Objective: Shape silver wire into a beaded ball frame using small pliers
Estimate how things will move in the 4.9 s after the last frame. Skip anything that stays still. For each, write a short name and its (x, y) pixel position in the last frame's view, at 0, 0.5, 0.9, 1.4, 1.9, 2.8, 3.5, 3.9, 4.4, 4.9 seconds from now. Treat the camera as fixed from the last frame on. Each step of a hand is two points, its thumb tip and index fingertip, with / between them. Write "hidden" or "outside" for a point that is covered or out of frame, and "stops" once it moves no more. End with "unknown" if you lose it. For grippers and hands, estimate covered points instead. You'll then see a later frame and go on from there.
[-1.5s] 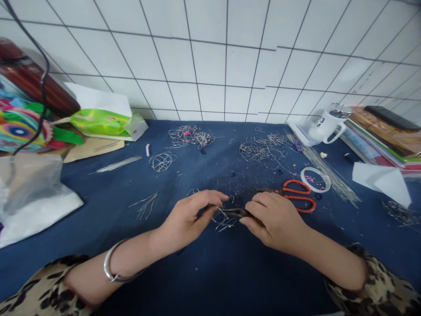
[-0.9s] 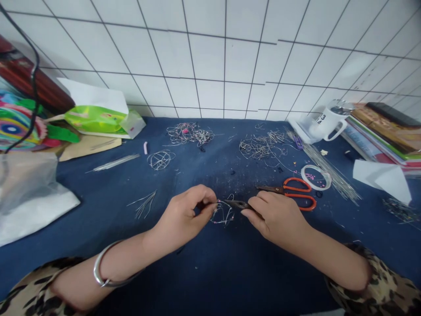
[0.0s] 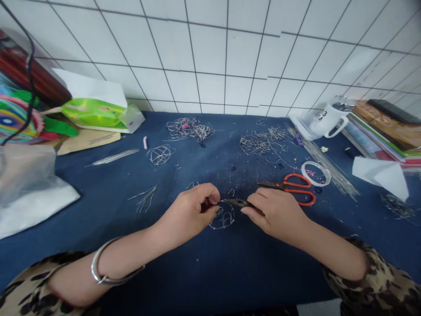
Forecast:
small needle-nose pliers: (241, 203) (239, 202) (240, 202) (242, 201) (244, 201) (241, 204) (237, 216) (237, 212) stops
beaded silver wire ball frame: (222, 217) (222, 215) (224, 216) (223, 226) (226, 243) (222, 252) (231, 240) (231, 237) stops
left hand: (213, 206)/(216, 206) (214, 205)/(217, 205) (220, 205)/(221, 206) (221, 205)/(222, 207) (227, 223)/(225, 220) (221, 231)/(220, 235) (220, 224)/(221, 227) (224, 225)/(223, 227) (220, 221)/(220, 224) (223, 220)/(221, 226)
right hand: (245, 209)/(251, 206) (245, 208)/(251, 205) (245, 208)/(252, 205) (246, 206)/(252, 203) (246, 206)/(253, 202) (244, 209)/(250, 204) (236, 227)/(238, 223) (238, 224)/(240, 225) (237, 221)/(238, 219) (238, 220)/(238, 221)

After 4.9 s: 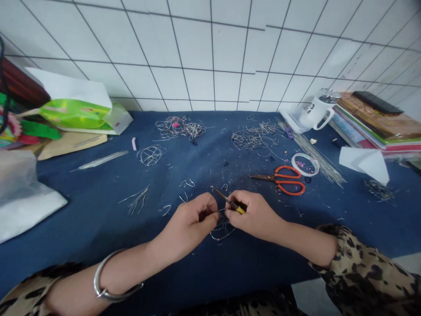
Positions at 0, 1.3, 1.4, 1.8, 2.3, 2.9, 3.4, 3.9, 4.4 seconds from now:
left hand: (216, 213)/(214, 218) (219, 211)/(225, 210) (219, 212)/(225, 211) (222, 212)/(225, 212) (219, 211)/(221, 210) stops

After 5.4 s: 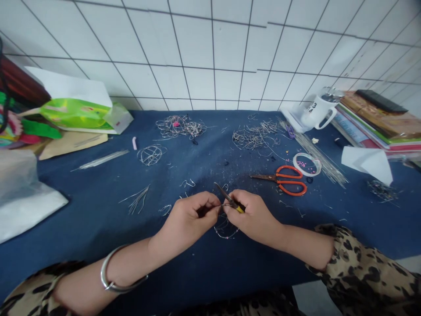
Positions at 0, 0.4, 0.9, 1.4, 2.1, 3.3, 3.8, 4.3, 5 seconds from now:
small needle-nose pliers: (231, 201) (250, 179) (241, 183) (237, 182) (229, 191) (231, 204) (232, 203) (234, 200) (234, 199)
beaded silver wire ball frame: (226, 224) (213, 219) (210, 221) (208, 218) (208, 216) (208, 220) (209, 219) (207, 219) (209, 215)
small bent wire piece: (226, 186) (226, 186) (226, 186) (224, 185) (214, 191) (217, 207) (217, 206) (218, 203) (217, 202)
left hand: (217, 208)/(219, 212) (205, 206)/(205, 213) (205, 205)/(206, 212) (203, 205)/(204, 210) (203, 203)/(205, 209) (206, 208)/(207, 209) (209, 208)/(210, 211) (208, 207)/(209, 212) (207, 205)/(207, 209)
right hand: (227, 208)/(227, 210) (245, 185)/(252, 187) (240, 183)/(258, 189) (236, 182)/(252, 189) (232, 195)/(241, 193) (236, 209)/(243, 202) (238, 208)/(245, 202) (239, 206)/(245, 200) (238, 205)/(246, 200)

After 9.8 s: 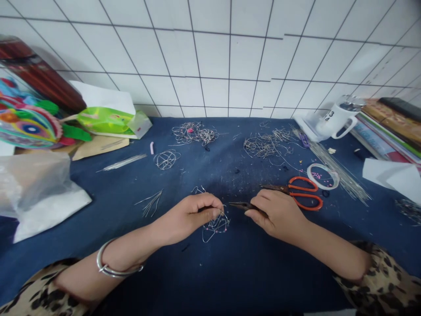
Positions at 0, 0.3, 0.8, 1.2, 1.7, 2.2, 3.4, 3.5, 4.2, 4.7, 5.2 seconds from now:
small needle-nose pliers: (246, 205) (241, 212) (241, 211) (242, 215) (246, 205) (242, 214) (241, 213) (241, 212) (241, 209) (241, 205) (242, 184)
beaded silver wire ball frame: (217, 223) (218, 226) (218, 228) (216, 226) (217, 224) (218, 228) (220, 227) (220, 227) (221, 224) (220, 219) (221, 193)
left hand: (220, 210)/(223, 215) (222, 211)/(222, 219) (222, 213)/(222, 221) (220, 210)/(220, 218) (220, 210)/(223, 218) (223, 212)/(222, 221) (224, 212)/(224, 220) (224, 212)/(223, 220) (224, 210)/(222, 218) (223, 206)/(222, 214) (225, 182)/(224, 189)
right hand: (249, 212)/(253, 209) (245, 219)/(250, 212) (244, 218)/(250, 212) (246, 221)/(250, 213) (249, 213)/(253, 207) (245, 221)/(251, 212) (245, 220)/(249, 214) (245, 219)/(249, 213) (245, 217)/(250, 210) (244, 212)/(250, 206) (246, 190)/(251, 187)

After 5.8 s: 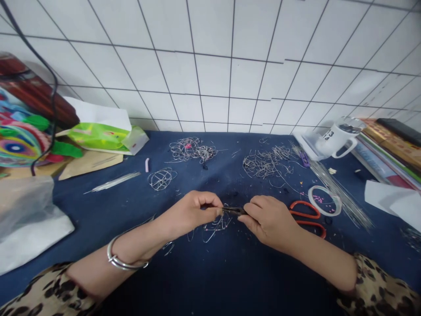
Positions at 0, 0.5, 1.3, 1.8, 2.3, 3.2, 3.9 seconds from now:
small needle-nose pliers: (238, 211) (240, 211) (241, 211) (241, 211) (241, 212) (240, 215) (247, 208)

